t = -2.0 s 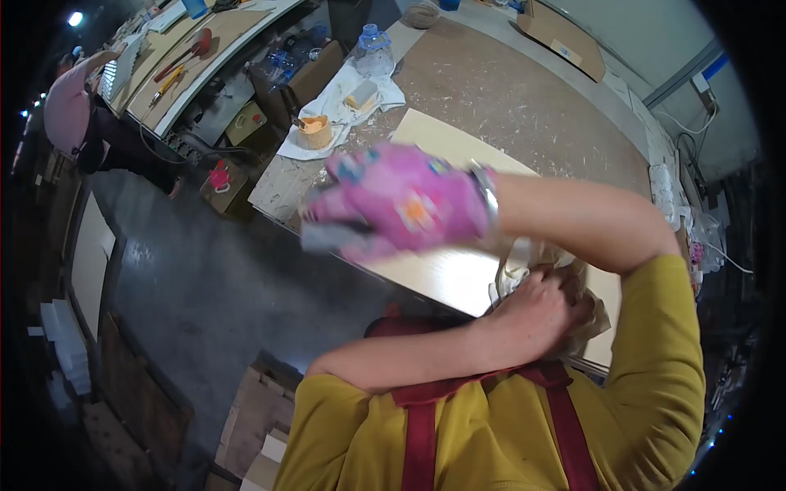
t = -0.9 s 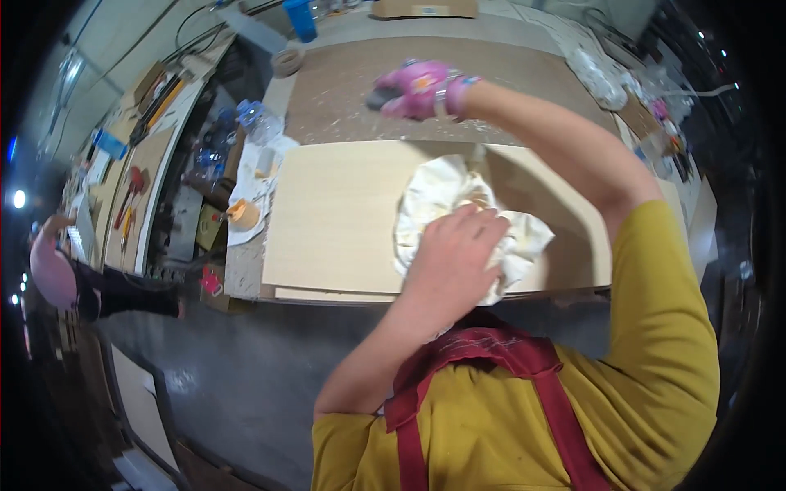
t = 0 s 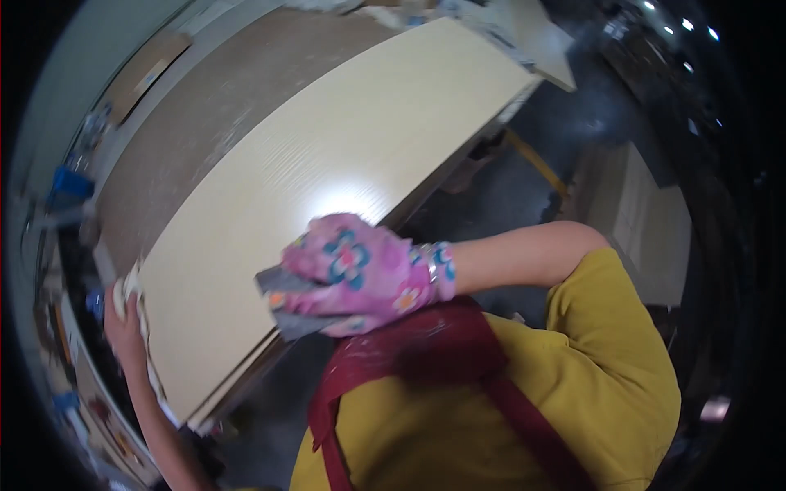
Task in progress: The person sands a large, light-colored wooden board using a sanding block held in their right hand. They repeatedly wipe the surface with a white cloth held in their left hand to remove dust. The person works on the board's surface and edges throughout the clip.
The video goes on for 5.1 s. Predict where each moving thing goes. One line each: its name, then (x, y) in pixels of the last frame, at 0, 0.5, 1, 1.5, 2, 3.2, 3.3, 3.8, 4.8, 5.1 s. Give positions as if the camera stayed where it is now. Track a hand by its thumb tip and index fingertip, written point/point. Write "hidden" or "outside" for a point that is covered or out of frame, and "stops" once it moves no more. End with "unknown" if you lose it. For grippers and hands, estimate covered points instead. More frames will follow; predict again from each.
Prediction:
gray sanding block: (292, 307) (181, 414) (322, 274) (547, 100) (558, 59) (467, 18) (492, 19) (522, 49) (510, 45) (507, 45)
white cloth: (133, 313) (149, 308) (147, 292) (232, 193) (219, 200) (235, 161) (229, 161) (132, 77) (206, 126) (220, 128)
light wooden board: (338, 190) (267, 218) (296, 212) (349, 160) (339, 143) (347, 136) (348, 127) (234, 60) (280, 109) (281, 113)
left hand: (129, 293)/(117, 279) (157, 286)/(134, 248) (147, 274)/(133, 248) (234, 178)/(227, 153) (217, 196)/(213, 171) (258, 146)/(252, 149) (248, 144)/(242, 147) (144, 56)/(146, 48) (220, 108)/(222, 96) (228, 114)/(227, 108)
right hand: (331, 334)/(282, 306) (198, 420)/(187, 409) (347, 313)/(317, 253) (531, 111)/(547, 87) (560, 57)/(561, 54) (486, 12)/(468, 5) (512, 14)/(489, 8) (551, 53)/(520, 40) (541, 43)/(504, 33) (534, 44)/(510, 35)

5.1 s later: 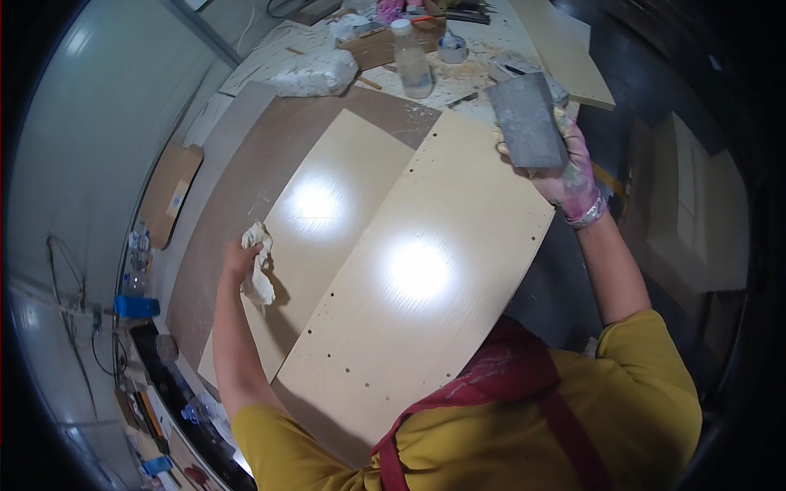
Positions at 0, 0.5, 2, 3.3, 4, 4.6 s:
gray sanding block: (527, 120) (583, 112) (592, 96) (528, 103) (596, 138) (521, 146)
white cloth: (258, 263) (210, 308) (534, 172) outside (379, 258) (373, 250)
light wooden board: (313, 221) (295, 227) stops
light wooden board with drilled holes: (411, 288) (411, 288) (411, 288) (357, 353) (408, 289) (411, 289)
left hand: (260, 248)/(257, 240) (194, 301)/(193, 288) (545, 213)/(534, 174) outside (376, 262)/(357, 241) (374, 258)/(358, 243)
right hand: (559, 111)/(526, 101) (613, 111)/(574, 95) (623, 95)/(576, 78) (550, 95)/(518, 89) (598, 149)/(579, 111) (520, 154)/(502, 118)

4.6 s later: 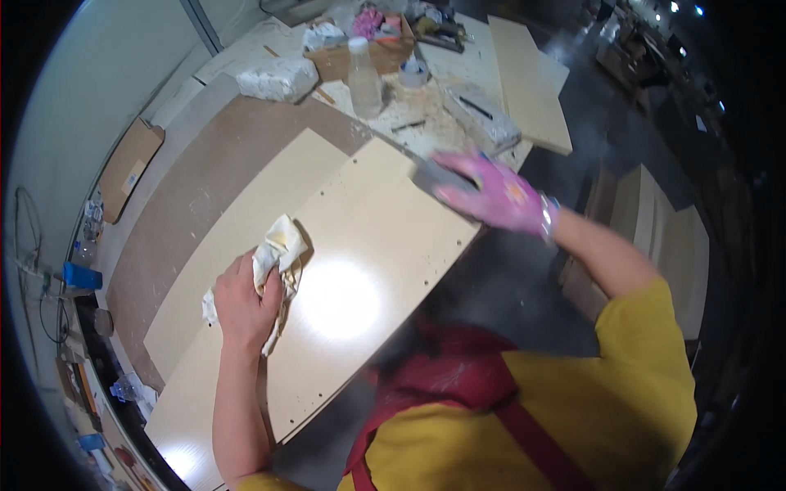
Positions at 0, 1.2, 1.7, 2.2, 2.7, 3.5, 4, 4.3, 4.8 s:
gray sanding block: (438, 182) (533, 193) (525, 206) (438, 315) (259, 465) outside (161, 467) (178, 477) (131, 400)
white cloth: (275, 264) (273, 252) (276, 248) (167, 375) (175, 403) (267, 468) (221, 434) (225, 434) (201, 428)
light wooden board with drilled holes: (319, 307) (318, 291) (314, 298) (287, 307) (265, 330) (215, 432) (207, 435) (205, 429) (210, 420)
left hand: (273, 272)/(263, 255) (270, 256)/(260, 246) (273, 251)/(258, 240) (167, 369)/(158, 351) (179, 404)/(157, 380) (239, 438)/(212, 416) (237, 428)/(214, 413) (241, 427)/(221, 412) (235, 428)/(211, 420)
right hand: (434, 190)/(427, 151) (510, 219)/(522, 183) (507, 233)/(519, 198) (434, 345)/(418, 302) (277, 476)/(244, 467) outside (175, 471)/(165, 467) (175, 470)/(163, 464) (141, 417)/(134, 393)

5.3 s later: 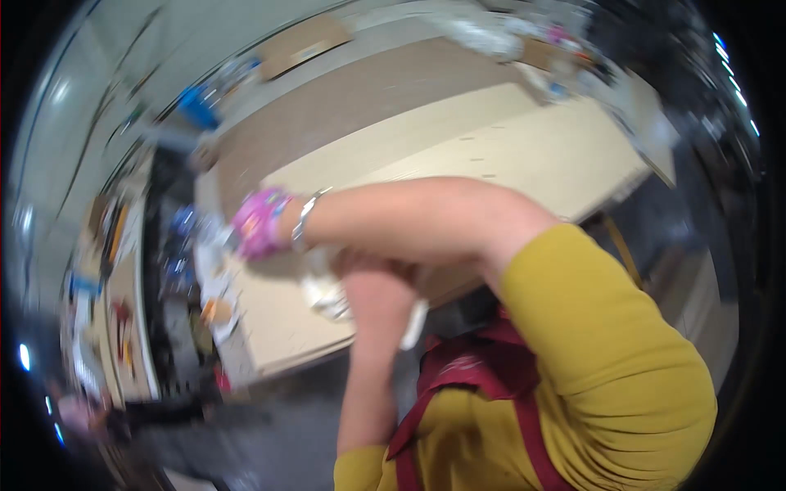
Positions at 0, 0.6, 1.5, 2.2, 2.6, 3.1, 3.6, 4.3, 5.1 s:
gray sanding block: (233, 241) (508, 110) (609, 93) (582, 70) (583, 89) (578, 93) (580, 94) hidden hidden
white cloth: (332, 288) (355, 265) (511, 115) (507, 118) (627, 192) (311, 280) (290, 235) (232, 294) (348, 169)
light wooden board with drilled holes: (424, 227) (475, 201) (526, 170) (528, 170) (523, 173) (487, 196) (436, 221) hidden hidden
left hand: (409, 257)/(392, 240) (372, 265)/(347, 245) (521, 125)/(506, 111) (512, 125)/(502, 109) (628, 210)/(637, 187) (316, 271)/(290, 268) (305, 219)/(280, 235) (254, 282)/(233, 264) (383, 158)/(379, 154)
right hand: (250, 253)/(260, 237) (528, 116)/(524, 104) (611, 103)/(600, 87) (585, 70)/(575, 66) (593, 78)/(574, 76) (593, 95)/(580, 82) (596, 99)/(584, 85) unknown

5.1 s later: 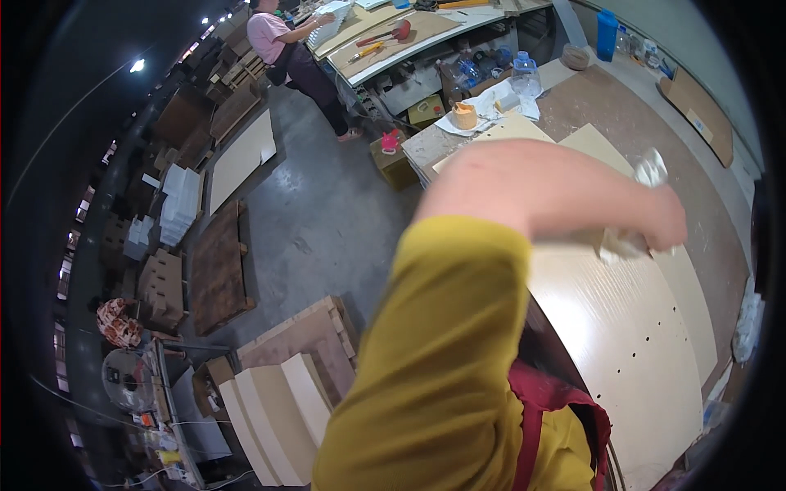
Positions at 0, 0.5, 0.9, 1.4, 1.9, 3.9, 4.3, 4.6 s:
white cloth: (636, 209) (481, 144) (472, 126) (392, 144) (413, 145) (666, 409) stops
light wooden board with drilled holes: hidden (592, 289) (609, 297) (616, 351) (649, 421) stops
left hand: (652, 241)/(653, 237) (523, 142)/(495, 128) (510, 106)/(504, 103) (421, 105)/(427, 87) (439, 139)/(442, 96) (685, 406)/(699, 396) stops

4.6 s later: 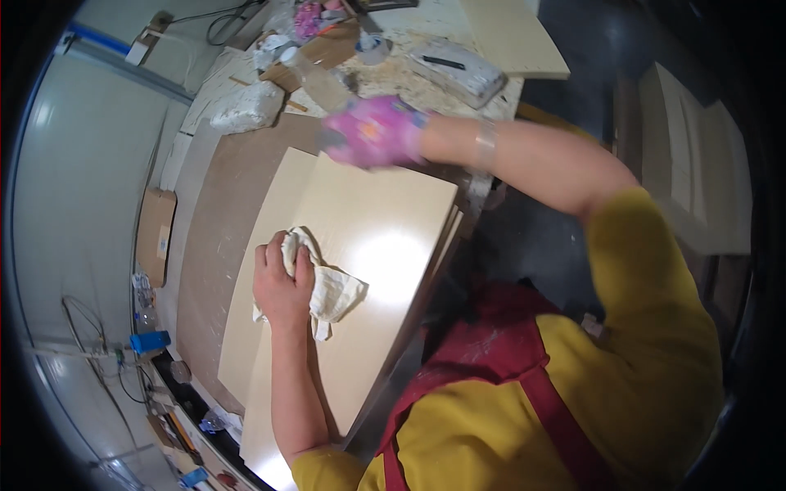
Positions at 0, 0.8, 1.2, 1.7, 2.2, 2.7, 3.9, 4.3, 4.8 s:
gray sanding block: (332, 139) (390, 132) (350, 134) (334, 214) (350, 111) (310, 147) (433, 274) (467, 288) (370, 395)
white cloth: (317, 285) (311, 288) (311, 284) (315, 286) (320, 280) (320, 281) (324, 252) (255, 343) (265, 447)
light wooden board with drilled holes: (344, 301) (342, 300) (339, 301) (339, 309) (341, 307) (341, 319) (329, 313) (321, 338) (304, 364)
left hand: (300, 250)/(283, 233) (294, 255)/(278, 240) (293, 252)/(278, 238) (296, 252)/(282, 236) (301, 249)/(285, 235) (301, 247)/(286, 233) (307, 226)/(290, 210) (246, 335)/(229, 306) (266, 439)/(236, 410)
right hand: (334, 159)/(335, 130) (395, 153)/(388, 122) (361, 163)/(348, 129) (346, 203)/(324, 164) (343, 143)/(341, 117) (315, 149)/(307, 123) (424, 312)/(409, 275) (447, 318)/(454, 267) (388, 412)/(350, 392)

